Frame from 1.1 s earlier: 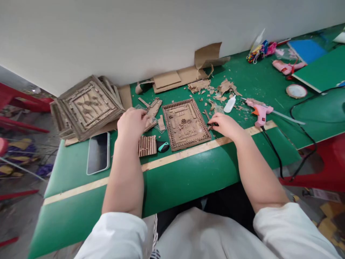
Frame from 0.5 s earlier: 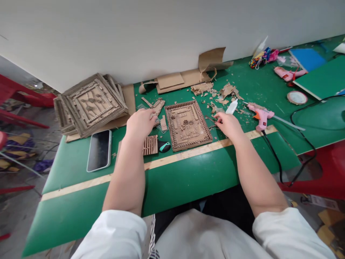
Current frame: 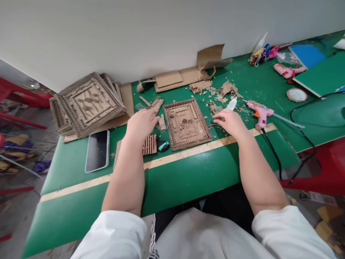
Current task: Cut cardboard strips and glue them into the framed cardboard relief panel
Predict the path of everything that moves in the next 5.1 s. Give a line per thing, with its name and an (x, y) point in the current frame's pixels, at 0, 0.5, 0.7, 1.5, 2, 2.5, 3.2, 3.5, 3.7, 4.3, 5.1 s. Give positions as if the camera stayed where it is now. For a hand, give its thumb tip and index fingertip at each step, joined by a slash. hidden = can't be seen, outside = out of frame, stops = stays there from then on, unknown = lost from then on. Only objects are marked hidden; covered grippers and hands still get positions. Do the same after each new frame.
small thin corrugated cardboard strip: (213, 124) (212, 118) (202, 121) (205, 124) (206, 128) (206, 129) (205, 128) (207, 128) (207, 128) (206, 125) (208, 124)
left hand: (158, 117)/(158, 113) (172, 117)/(174, 114) (195, 124)/(197, 120) (204, 131)/(203, 127) (207, 132)/(202, 127) (208, 134)/(203, 128) (205, 129)/(201, 119) (206, 128)/(201, 119) (207, 129)/(201, 120) (204, 124)/(203, 123) (204, 127)/(208, 124)
right hand: (215, 120)/(213, 117) (213, 118)/(212, 117) (207, 122)/(204, 120) (208, 125)/(203, 122) (207, 129)/(204, 126) (205, 134)/(204, 127) (204, 136)/(206, 129) (204, 135)/(210, 130) (204, 134)/(211, 131) (205, 128)/(207, 124) (207, 128)/(207, 123)

